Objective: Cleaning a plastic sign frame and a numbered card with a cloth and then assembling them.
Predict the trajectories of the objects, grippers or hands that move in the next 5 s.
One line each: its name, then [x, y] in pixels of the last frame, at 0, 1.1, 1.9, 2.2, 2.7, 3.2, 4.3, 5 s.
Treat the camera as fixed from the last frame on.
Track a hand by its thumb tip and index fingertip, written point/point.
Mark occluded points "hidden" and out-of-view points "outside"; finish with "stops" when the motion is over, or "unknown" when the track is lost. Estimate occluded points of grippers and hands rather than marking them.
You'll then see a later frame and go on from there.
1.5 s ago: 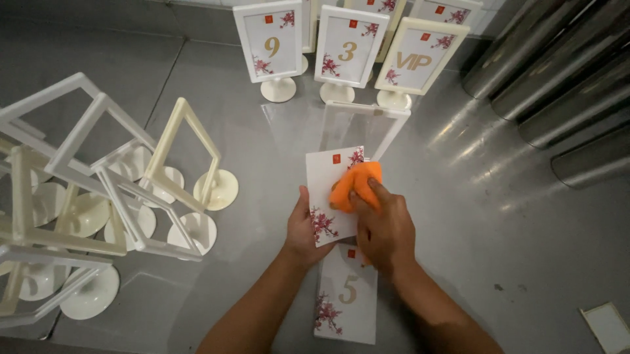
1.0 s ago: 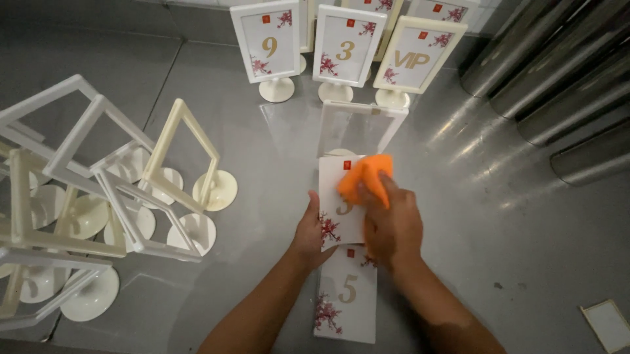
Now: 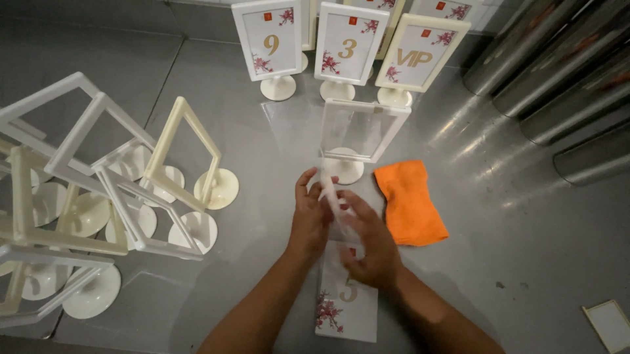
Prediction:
orange cloth: [409, 203] [395, 190] [345, 195] [371, 179] [355, 184] [348, 188] [355, 190] [334, 209]
floral number 3 card: [334, 200] [333, 192] [350, 197] [346, 202] [333, 194] [327, 194] [325, 187] [327, 185]
left hand: [329, 193]/[323, 173] [297, 182]/[345, 174] [319, 194]/[352, 196] [315, 195]/[351, 193] [301, 188]/[340, 179] [297, 184]/[340, 176] [291, 180]/[335, 169] [291, 181]/[341, 173]
right hand: [342, 245]/[341, 215] [402, 195]/[406, 169] [349, 218]/[344, 204] [374, 207]/[365, 182] [358, 218]/[350, 195] [354, 225]/[341, 203] [364, 225]/[350, 200] [347, 231]/[333, 218]

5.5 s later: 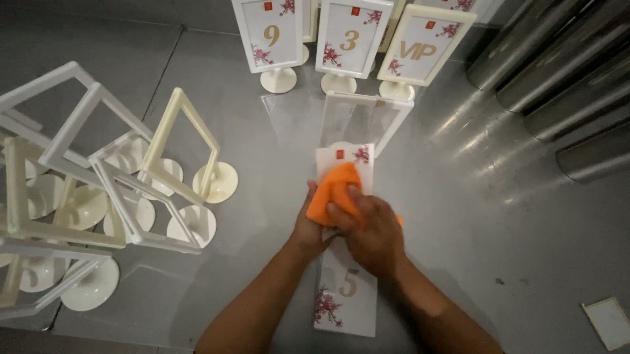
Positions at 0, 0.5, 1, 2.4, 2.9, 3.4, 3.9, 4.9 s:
orange cloth: [336, 195] [343, 194] [409, 180] [428, 201] stops
floral number 3 card: [345, 187] [353, 193] [333, 185] [394, 202] [394, 202] [394, 202] [392, 202] [451, 108]
white plastic sign frame: [363, 126] [363, 126] [363, 126] [363, 126] [338, 146] [354, 165] [338, 156] [327, 168]
left hand: [306, 181]/[347, 179] [310, 186]/[346, 183] [312, 184]/[338, 180] [327, 163]/[311, 134] [294, 160]/[299, 156] [308, 171]/[314, 171] [292, 162]/[298, 161] [286, 163]/[292, 164]
right hand: [347, 219]/[336, 202] [350, 222]/[338, 205] [400, 196]/[407, 170] [377, 169]/[394, 134] [362, 184]/[364, 171] [369, 179]/[369, 180] [410, 199]/[420, 168] [486, 122]/[503, 113]

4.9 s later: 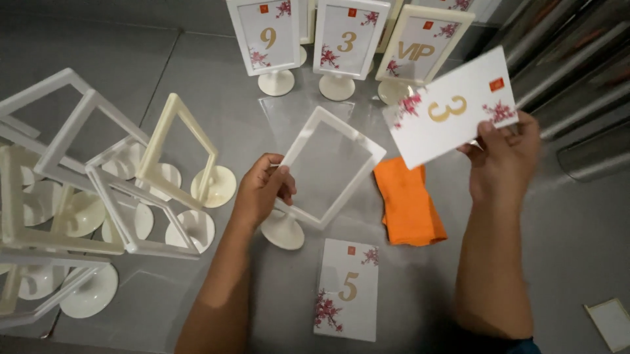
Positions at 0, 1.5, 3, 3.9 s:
floral number 3 card: [450, 107] [393, 115] [350, 143] [339, 171]
white plastic sign frame: [326, 169] [339, 178] [345, 157] [340, 171]
left hand: [285, 165]/[291, 166] [298, 171]/[304, 175] [304, 175]/[306, 165] [311, 188]/[311, 177]
right hand: [486, 120]/[502, 111] [429, 116]/[437, 103] [360, 168]/[360, 151] [351, 187]/[352, 172]

